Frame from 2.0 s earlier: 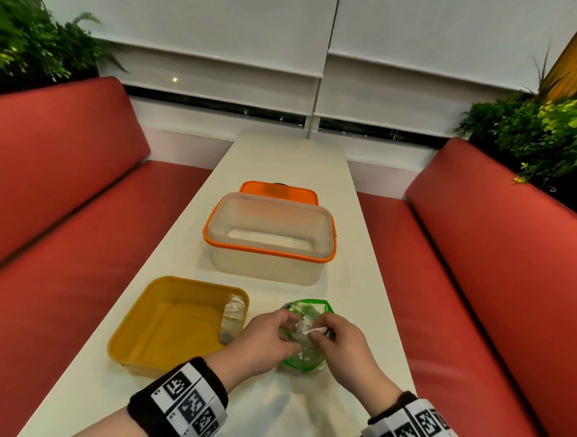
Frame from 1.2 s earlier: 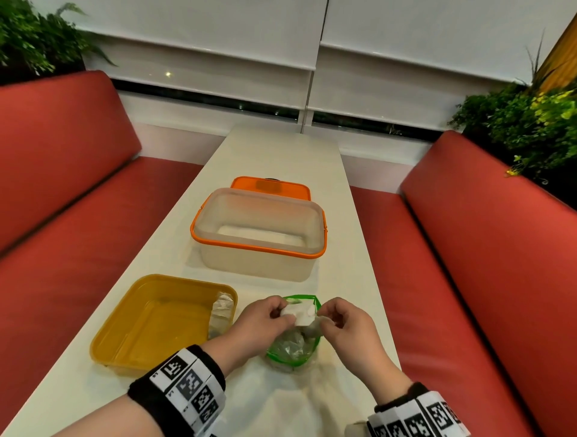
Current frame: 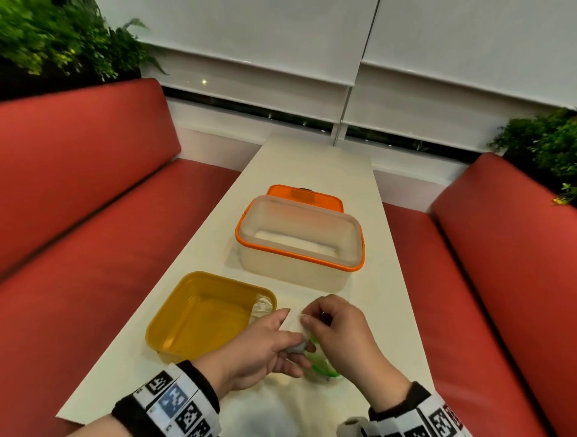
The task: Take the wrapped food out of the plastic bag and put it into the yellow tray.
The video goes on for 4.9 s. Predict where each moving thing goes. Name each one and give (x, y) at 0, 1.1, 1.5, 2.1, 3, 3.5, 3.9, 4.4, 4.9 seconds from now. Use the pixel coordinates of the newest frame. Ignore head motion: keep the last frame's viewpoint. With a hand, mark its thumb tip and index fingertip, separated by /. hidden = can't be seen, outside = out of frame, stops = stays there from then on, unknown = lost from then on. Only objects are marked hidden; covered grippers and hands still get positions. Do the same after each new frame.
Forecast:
clear plastic bag with green rim: (323, 363) (323, 363) (323, 363) (323, 363) (323, 363) (323, 363) (323, 363) (322, 341) (329, 340)
small white food sachet: (299, 332) (249, 324) (250, 328) hidden hidden hidden hidden hidden hidden
small white food sachet: (292, 324) (203, 314) (209, 314) (234, 340) hidden hidden (243, 339) hidden hidden
left hand: (306, 336)/(312, 320) (208, 310)/(217, 311) (211, 310)/(222, 307) (221, 325)/(229, 315) (216, 328)/(220, 324) (216, 328)/(221, 324) (219, 319)/(224, 315) (288, 340)/(292, 337) (313, 352)/(318, 348)
right hand: (303, 316)/(304, 320) (251, 327)/(255, 325) (253, 323)/(252, 314) (244, 321)/(243, 325) (250, 332)/(250, 335) (250, 327)/(247, 321) (291, 305)/(293, 309) (335, 335)/(344, 316) (342, 318)/(344, 325)

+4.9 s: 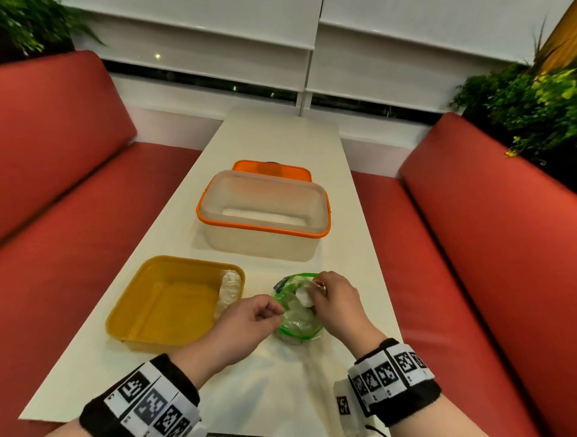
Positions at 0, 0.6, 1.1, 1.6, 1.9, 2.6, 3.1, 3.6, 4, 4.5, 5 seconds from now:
small white food sachet: (307, 296) (309, 297) (298, 299) (214, 315) hidden hidden hidden hidden hidden hidden hidden
small white food sachet: (304, 296) (299, 303) (268, 296) (181, 296) (180, 301) (185, 304) (209, 309) (215, 324) (216, 323) stops
left hand: (282, 318)/(286, 314) (310, 302)/(308, 291) (265, 290)/(266, 286) (175, 288)/(185, 288) (174, 292)/(183, 292) (179, 296)/(182, 297) (210, 296)/(210, 295) (201, 307)/(196, 302) (195, 305)/(191, 300) (277, 307)/(283, 298) (293, 324)/(296, 287)
right hand: (309, 282)/(312, 289) (304, 291)/(297, 295) (301, 296)/(297, 298) (207, 311)/(217, 310) (222, 311)/(222, 314) (221, 302)/(219, 288) (202, 288)/(208, 291) (222, 311)/(222, 313) (220, 307)/(220, 301) (317, 291)/(328, 280) (315, 292)/(316, 290)

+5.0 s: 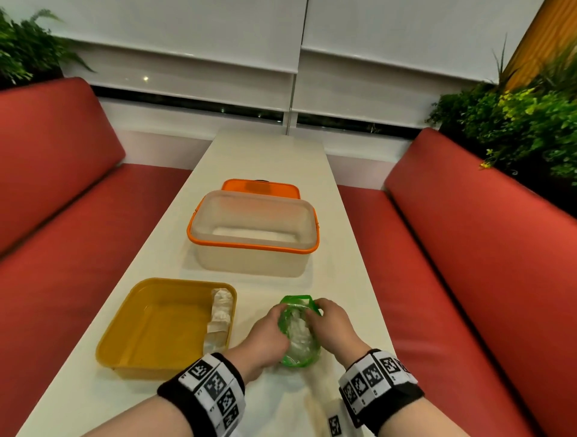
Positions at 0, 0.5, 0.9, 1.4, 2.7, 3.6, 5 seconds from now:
clear plastic bag with green rim: (298, 332) (305, 346) (300, 343) (298, 350) (298, 348) (295, 347) (283, 345)
left hand: (286, 341)/(288, 303) (286, 343)/(299, 324) (279, 340)/(285, 303) (294, 336)/(282, 306) (279, 307)/(282, 315) (290, 358)/(275, 306) (282, 363)/(269, 317)
right hand: (307, 308)/(307, 306) (311, 316)/(307, 319) (306, 311)/(304, 313) (308, 314)/(302, 310) (316, 312)/(309, 312) (302, 365)/(289, 314) (296, 345)/(297, 350)

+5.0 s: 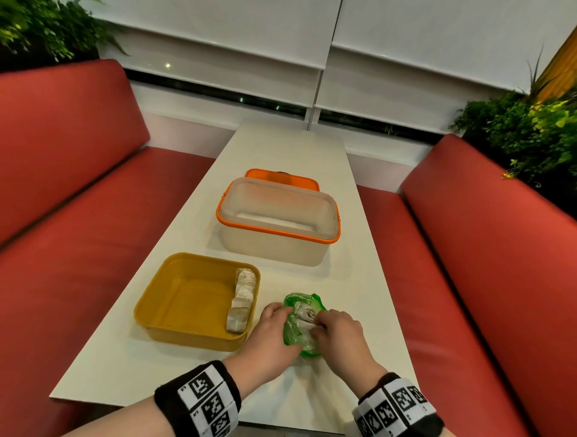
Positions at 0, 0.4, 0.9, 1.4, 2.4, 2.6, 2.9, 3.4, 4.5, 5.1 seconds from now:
small white food sachet: hidden (309, 321) (314, 317) (313, 303) (310, 287) (305, 286) (295, 279) (315, 271) (275, 302) (243, 289)
small white food sachet: hidden (308, 321) (312, 317) (312, 303) (307, 288) (301, 286) (290, 278) (290, 286) (271, 306) (241, 291)
small white food sachet: hidden (307, 322) (311, 319) (311, 304) (304, 290) (299, 288) (287, 279) (287, 287) (269, 309) (239, 295)
left hand: (303, 340)/(291, 298) (303, 338)/(293, 295) (304, 329)/(294, 288) (315, 301)/(321, 286) (302, 271)/(312, 280) (302, 291)/(305, 283) (297, 289)/(296, 273) (294, 288)/(297, 279) (276, 289)/(286, 287) (247, 291)/(255, 282)
right hand: (315, 327)/(317, 331) (318, 315)/(313, 312) (326, 314)/(323, 313) (325, 299)/(316, 298) (318, 274)/(318, 277) (314, 272)/(314, 277) (304, 275)/(304, 279) (317, 274)/(320, 272) (279, 292)/(284, 296) (249, 285)/(247, 288)

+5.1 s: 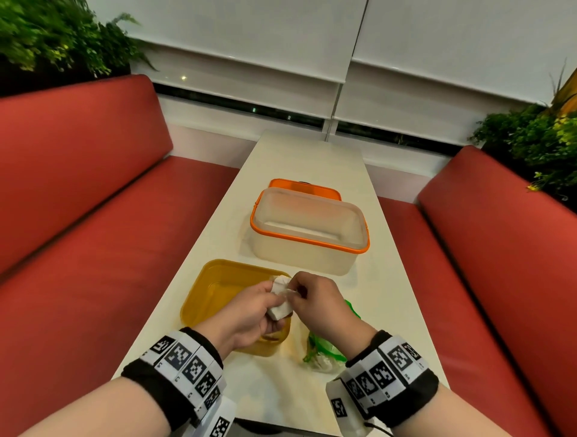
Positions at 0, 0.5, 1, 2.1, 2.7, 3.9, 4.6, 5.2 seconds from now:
small white food sachet: (283, 296) (271, 298) (268, 323) (268, 322) hidden hidden hidden hidden
small white food sachet: (280, 298) (237, 287) (235, 294) (238, 295) (257, 296) (267, 324) hidden hidden
small white food sachet: (279, 302) (236, 292) (234, 299) (237, 300) (255, 306) (243, 295) (265, 307) (265, 329)
left hand: (286, 298)/(293, 289) (239, 288)/(247, 281) (235, 295)/(242, 287) (232, 292)/(245, 288) (260, 301)/(262, 290) (244, 291)/(249, 286) (246, 316)/(255, 295) (248, 311)/(252, 299)
right hand: (290, 292)/(288, 295) (276, 289)/(278, 295) (275, 313)/(272, 316) (276, 302)/(272, 300) (264, 297)/(268, 291) (271, 323)/(276, 313) (273, 298)/(273, 303) (273, 325)/(270, 325)

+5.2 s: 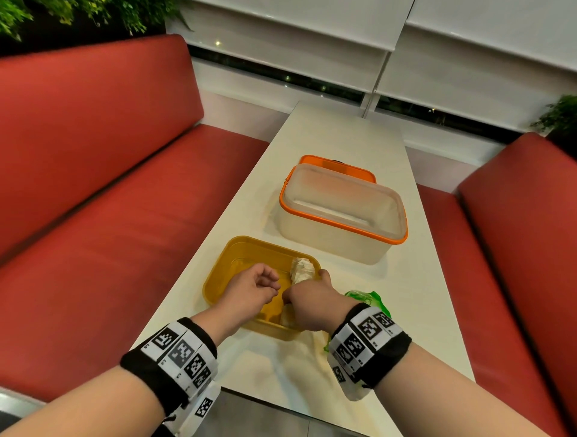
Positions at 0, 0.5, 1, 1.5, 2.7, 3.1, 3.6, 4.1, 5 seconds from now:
clear plastic bag with green rim: (368, 303) (368, 303) (368, 303) (368, 303) (377, 329) (386, 334) (378, 342) (383, 335) (374, 335)
left hand: (272, 292)/(278, 280) (272, 291)/(277, 280) (270, 293)/(277, 281) (272, 285)/(277, 277) (374, 326)/(374, 315) (359, 339)/(378, 313) (342, 324)/(368, 313) (360, 331)/(367, 307) (355, 340)/(350, 298)
right hand: (297, 310)/(294, 309) (297, 308)/(297, 316) (295, 303)/(296, 309) (309, 276)/(315, 271) (382, 334)/(392, 321) (381, 346)/(391, 309) (395, 316)/(385, 317) (392, 310)/(387, 315) (398, 323)/(388, 320)

